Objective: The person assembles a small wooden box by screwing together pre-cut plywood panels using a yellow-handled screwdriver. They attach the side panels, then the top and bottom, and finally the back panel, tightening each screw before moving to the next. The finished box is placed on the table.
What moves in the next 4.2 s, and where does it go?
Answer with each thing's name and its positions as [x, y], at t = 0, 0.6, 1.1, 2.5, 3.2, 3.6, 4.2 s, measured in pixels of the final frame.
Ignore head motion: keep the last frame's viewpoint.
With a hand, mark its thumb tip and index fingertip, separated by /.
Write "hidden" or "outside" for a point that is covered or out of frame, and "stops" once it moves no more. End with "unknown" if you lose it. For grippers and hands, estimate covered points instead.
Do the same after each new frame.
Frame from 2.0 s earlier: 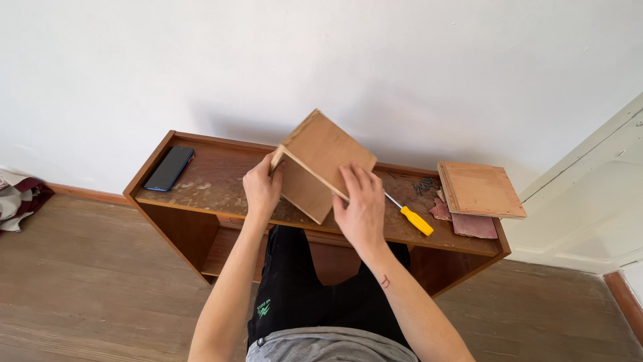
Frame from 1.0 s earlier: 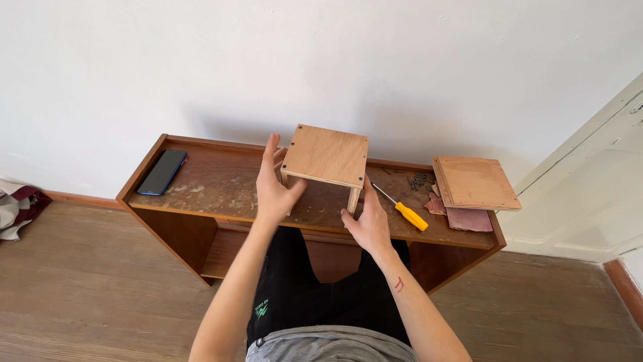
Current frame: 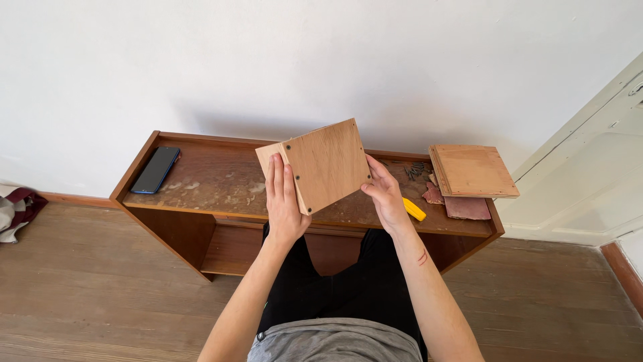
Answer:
yellow-handled screwdriver: [412, 208] [412, 208] [412, 208] [393, 214] stops
left hand: [297, 188]/[287, 160] [314, 217]/[278, 138] [315, 191]/[301, 175] [330, 172]/[315, 179] stops
right hand: [361, 184]/[365, 154] [357, 190]/[363, 155] [364, 195]/[366, 165] [397, 218]/[393, 219] [396, 208]/[395, 225] [397, 210]/[399, 230] [401, 217]/[391, 220]

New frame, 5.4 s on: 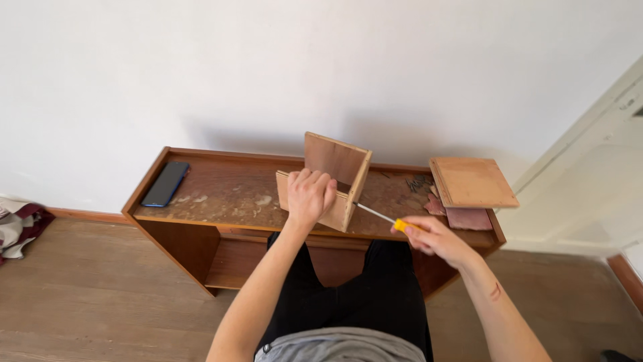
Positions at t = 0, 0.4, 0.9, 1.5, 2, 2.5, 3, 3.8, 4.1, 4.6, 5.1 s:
right hand: [405, 225]/[391, 224] [406, 221]/[405, 232] [407, 220]/[403, 229] [408, 225]/[405, 210] [411, 222]/[409, 210] [408, 219]/[408, 231] [410, 220]/[406, 236] [407, 225]/[405, 239] [410, 229]/[406, 215] [409, 225]/[402, 235] [410, 228]/[404, 213]

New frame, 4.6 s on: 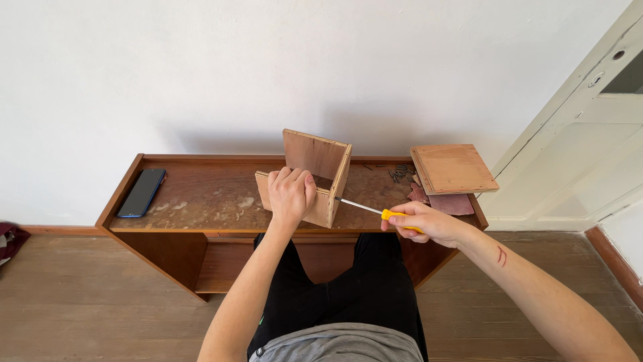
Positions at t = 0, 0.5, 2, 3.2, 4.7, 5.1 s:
right hand: [389, 218]/[384, 229] [391, 221]/[384, 206] [389, 222]/[391, 208] [392, 228]/[391, 212] [391, 225]/[390, 208] [393, 222]/[386, 214]

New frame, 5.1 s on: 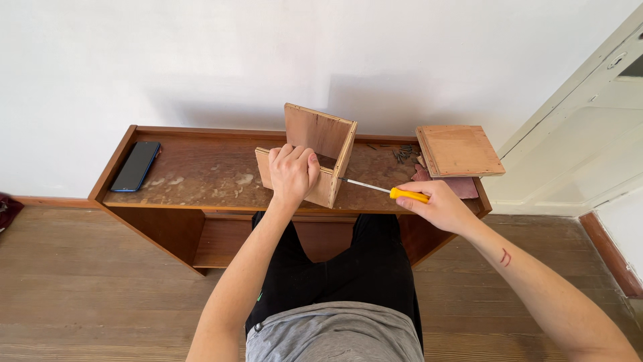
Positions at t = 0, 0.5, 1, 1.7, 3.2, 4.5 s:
right hand: [397, 203]/[390, 195] [403, 191]/[396, 210] [400, 203]/[396, 189] [398, 203]/[396, 191] [404, 197]/[392, 203] [399, 205]/[395, 193]

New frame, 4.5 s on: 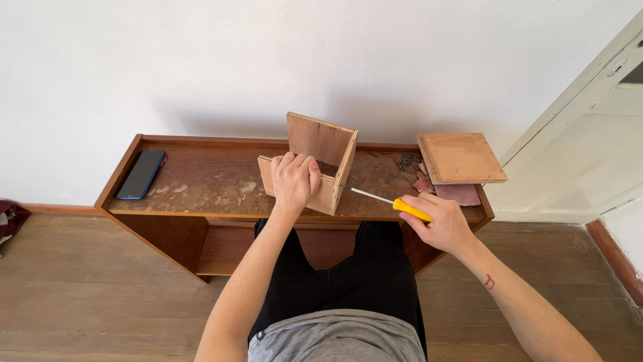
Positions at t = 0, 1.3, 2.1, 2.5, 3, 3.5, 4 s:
yellow-handled screwdriver: [395, 203] [396, 201] [398, 200] [397, 201] [397, 200] [396, 201] [396, 190]
right hand: [402, 212]/[397, 201] [405, 207]/[400, 200] [407, 209]/[401, 197] [414, 200]/[402, 205] [410, 204]/[399, 203] [409, 202]/[401, 208] [408, 187]/[400, 189]

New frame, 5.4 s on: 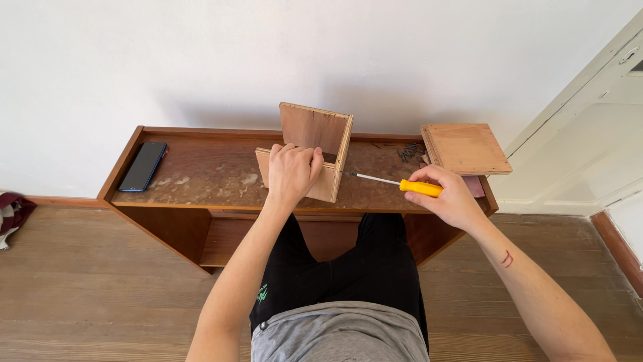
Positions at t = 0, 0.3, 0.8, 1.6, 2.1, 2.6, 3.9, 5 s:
three-sided plywood box: [312, 151] [313, 150] [313, 151] [313, 152] [311, 151] [311, 152] [314, 151] [313, 167]
yellow-handled screwdriver: [402, 184] [401, 184] [403, 187] [403, 181] [379, 191] [383, 193] [383, 189] [389, 193]
left hand: [318, 151]/[310, 168] [318, 152]/[310, 169] [319, 152]/[310, 168] [320, 155]/[310, 172] [317, 153]/[309, 171] [316, 154]/[308, 172] [328, 163]/[307, 164] [345, 120]/[314, 133]
right hand: [408, 192]/[407, 183] [408, 191]/[402, 188] [409, 195]/[405, 185] [406, 188]/[408, 181] [383, 199]/[386, 193] [380, 177]/[382, 171] [385, 195]/[383, 188] [402, 269]/[397, 267]

